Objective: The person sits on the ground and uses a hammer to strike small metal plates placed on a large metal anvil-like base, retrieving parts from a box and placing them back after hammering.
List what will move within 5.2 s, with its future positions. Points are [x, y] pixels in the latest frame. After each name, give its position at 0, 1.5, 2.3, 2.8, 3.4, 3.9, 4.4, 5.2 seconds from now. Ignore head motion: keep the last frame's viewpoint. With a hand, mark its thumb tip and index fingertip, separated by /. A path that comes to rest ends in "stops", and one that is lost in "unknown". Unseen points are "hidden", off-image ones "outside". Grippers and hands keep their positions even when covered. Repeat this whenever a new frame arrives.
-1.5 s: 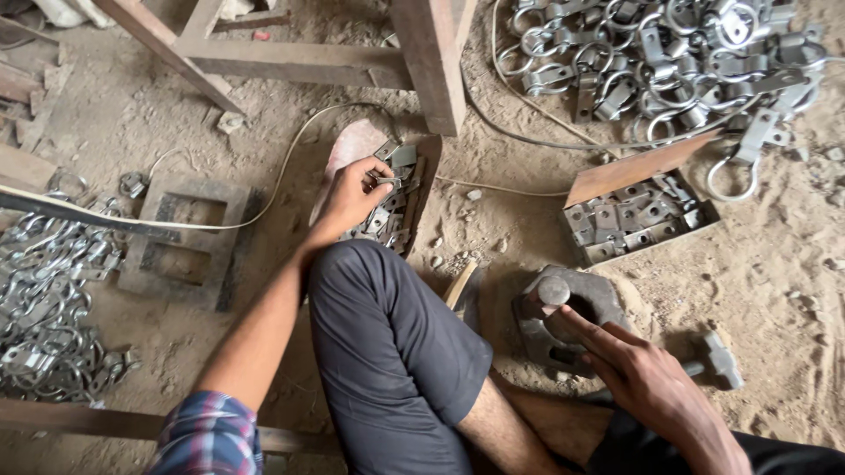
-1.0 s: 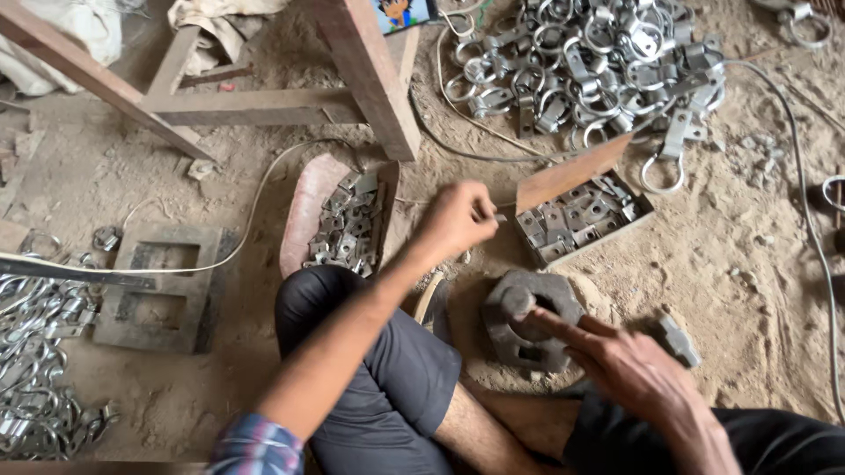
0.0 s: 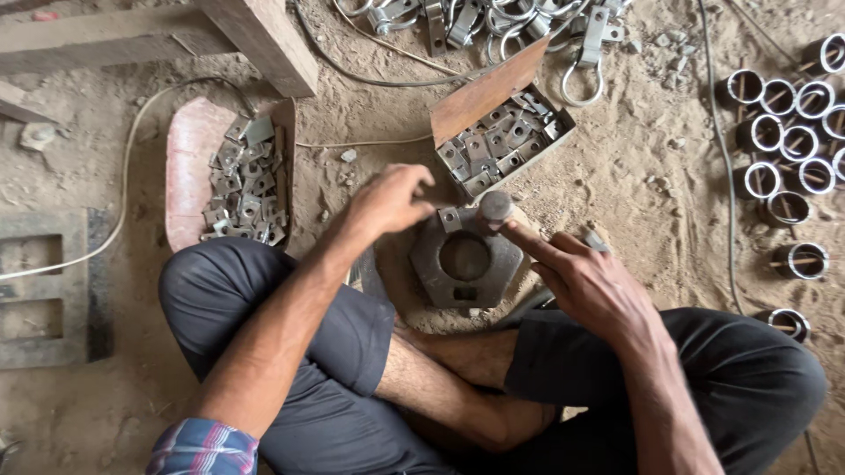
wooden-handled hammer: [502, 220] [490, 209] [465, 223] [519, 195] [469, 216] [453, 223] [462, 225] [452, 219]
left hand: [428, 212]/[426, 188] [428, 222]/[441, 217] [418, 200]/[427, 197] [415, 173]/[426, 170] [412, 175]/[419, 162] [405, 169]/[412, 159] [411, 198]/[426, 185] [405, 185]/[412, 163]
right hand: [534, 267]/[510, 220] [508, 254]/[492, 213] [496, 262]/[472, 221] [520, 247]/[525, 209] [496, 257]/[479, 215] [484, 265]/[460, 220] [492, 269]/[465, 218] [490, 258]/[467, 213]

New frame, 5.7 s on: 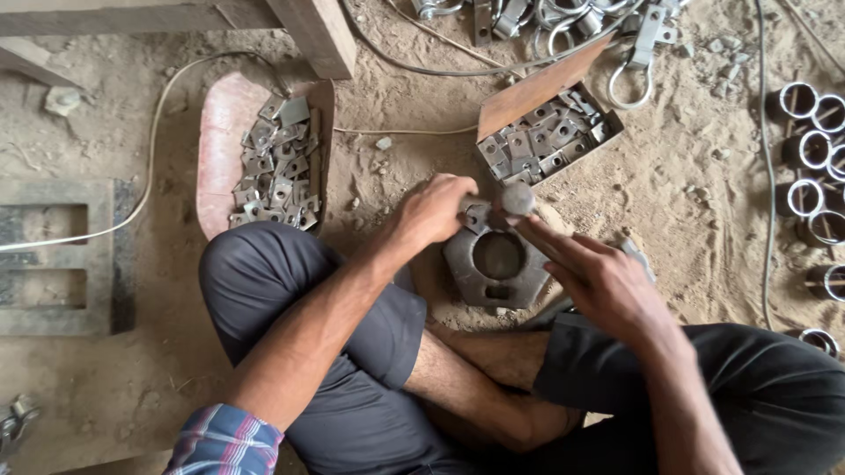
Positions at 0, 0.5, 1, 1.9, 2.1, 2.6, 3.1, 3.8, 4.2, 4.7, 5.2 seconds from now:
wooden-handled hammer: [518, 215] [530, 225] [533, 225] [526, 225] [529, 221] [502, 217] [551, 193] [513, 201] [530, 218] [537, 213] [539, 218]
small metal plate with hole: [475, 215] [491, 218] [498, 215] [485, 222] [476, 220] [476, 220] [476, 220] [476, 220] [480, 212] [540, 152] [574, 127]
left hand: [451, 217]/[471, 190] [463, 212]/[483, 199] [476, 211]/[486, 208] [477, 208]/[482, 200] [430, 173]/[448, 161] [434, 171]/[446, 157] [432, 165]/[445, 162] [436, 187]/[454, 172] [471, 212]/[470, 200] [521, 157]/[536, 141] [547, 138]/[568, 128]
right hand: [546, 268]/[531, 216] [563, 273]/[538, 223] [564, 272]/[540, 220] [559, 273]/[536, 225] [555, 269]/[540, 222] [528, 265]/[512, 218] [551, 254]/[560, 209] [534, 262]/[525, 213] [555, 272]/[537, 221] [567, 267]/[547, 211] [572, 273]/[548, 214]

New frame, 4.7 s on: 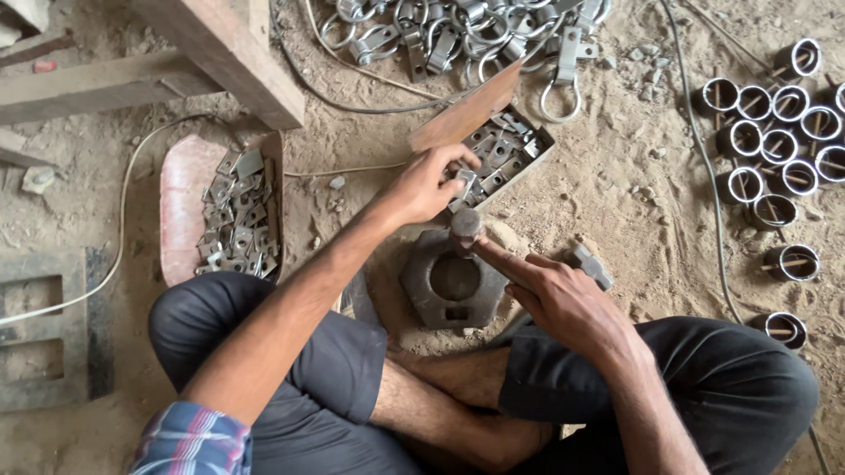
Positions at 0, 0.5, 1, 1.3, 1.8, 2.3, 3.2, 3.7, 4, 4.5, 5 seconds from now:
wooden-handled hammer: [470, 237] [474, 242] [495, 245] [496, 244] [488, 246] [479, 241] [467, 241] [437, 243] [445, 225] [467, 220] [433, 236]
small metal plate with hole: [463, 181] [503, 151] hidden hidden hidden hidden hidden hidden hidden hidden hidden
small metal plate with hole: hidden hidden hidden hidden [233, 210] [405, 219] [431, 244] stops
left hand: [462, 183]/[473, 167] [491, 161]/[509, 149] [357, 161]/[356, 157] [232, 209]/[221, 187] [246, 215]/[247, 206] [407, 216]/[399, 212] [389, 216]/[395, 207] [384, 215]/[390, 208] [392, 228]/[397, 221] [410, 235]/[432, 226] [371, 208]/[383, 189]
right hand: [505, 286]/[479, 235] [511, 292]/[483, 236] [525, 299]/[498, 241] [524, 303]/[501, 248] [515, 305]/[491, 249] [514, 297]/[486, 242] [502, 287]/[480, 243] [474, 290]/[451, 246] [470, 279]/[449, 231] [494, 273]/[479, 230] [470, 282]/[444, 233]

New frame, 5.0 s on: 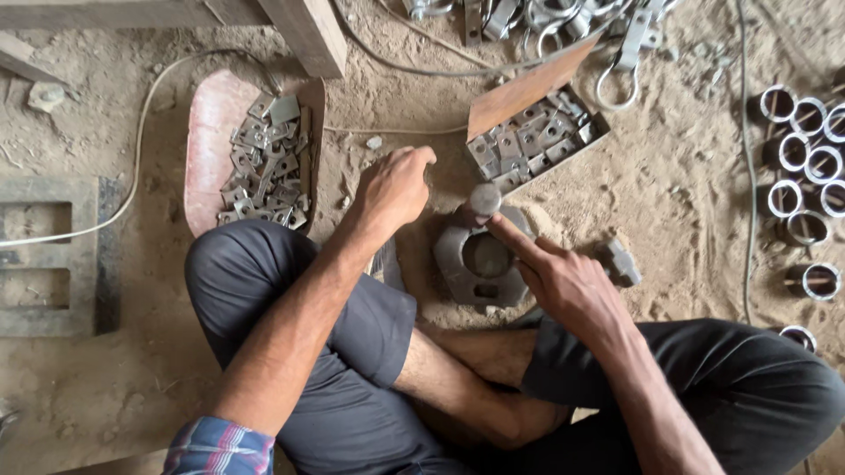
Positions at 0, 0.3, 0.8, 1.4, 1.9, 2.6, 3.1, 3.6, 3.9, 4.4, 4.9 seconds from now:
wooden-handled hammer: [486, 214] [494, 212] [544, 214] [549, 213] [546, 211] [521, 193] [494, 210] stops
left hand: [414, 177]/[428, 159] [429, 189]/[446, 175] [453, 209]/[462, 187] [487, 231]/[485, 203] [470, 231]/[482, 189] [426, 177]/[443, 162] [443, 199]/[460, 184] [440, 216]/[464, 199] [443, 214]/[470, 201] [449, 204]/[465, 199] [456, 199]/[467, 198]
right hand: [518, 264]/[499, 212] [522, 264]/[500, 210] [565, 273]/[549, 219] [566, 274]/[554, 212] [568, 269]/[553, 209] [526, 252]/[524, 204] [518, 263]/[500, 207] [522, 266]/[502, 209] stops

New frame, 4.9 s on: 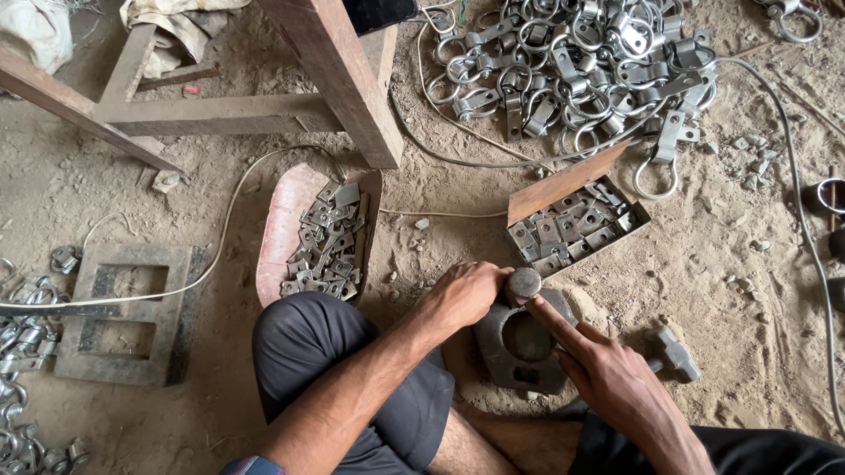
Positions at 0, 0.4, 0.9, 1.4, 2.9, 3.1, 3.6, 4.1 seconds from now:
right hand: [554, 355]/[534, 296] [553, 354]/[533, 295] [554, 354]/[533, 296] [555, 354]/[534, 296] [558, 354]/[581, 333] [558, 355]/[581, 332] [556, 355]/[563, 313] [549, 357]/[532, 294]

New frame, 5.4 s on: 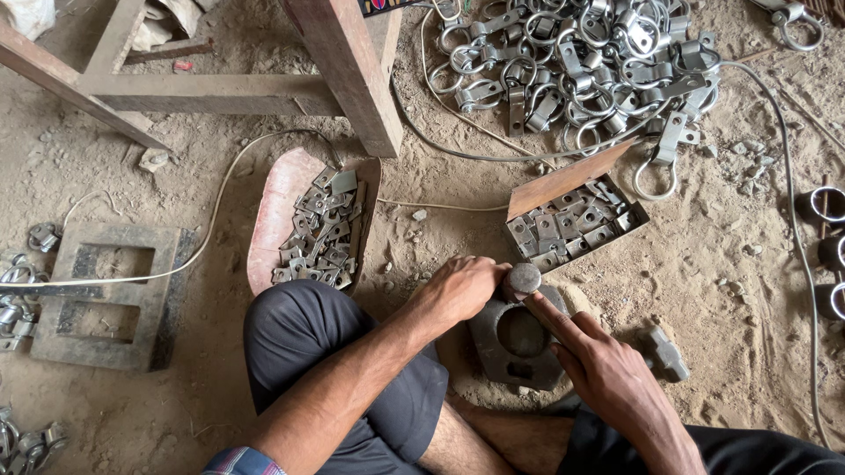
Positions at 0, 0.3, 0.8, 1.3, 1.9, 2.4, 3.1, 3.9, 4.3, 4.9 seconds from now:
wooden-handled hammer: [527, 292] [526, 292] [524, 289] [567, 269] [533, 289] [554, 305] [556, 307] [553, 306] [540, 310] [517, 320]
left hand: [493, 275]/[496, 270] [488, 274]/[495, 270] [483, 276]/[495, 272] [473, 260]/[482, 257] [491, 279]/[497, 275] [485, 284]/[496, 279] [489, 290]/[501, 280] [489, 288]/[499, 282] [481, 289]/[503, 284] [480, 291]/[509, 286]
right hand: [553, 348]/[535, 288] [551, 347]/[536, 290] [546, 343]/[530, 288] [576, 326]/[576, 281] [553, 343]/[536, 291] [578, 358]/[567, 299] [573, 360]/[572, 297] [570, 362]/[570, 296] [555, 369]/[547, 309] [549, 384]/[525, 321]

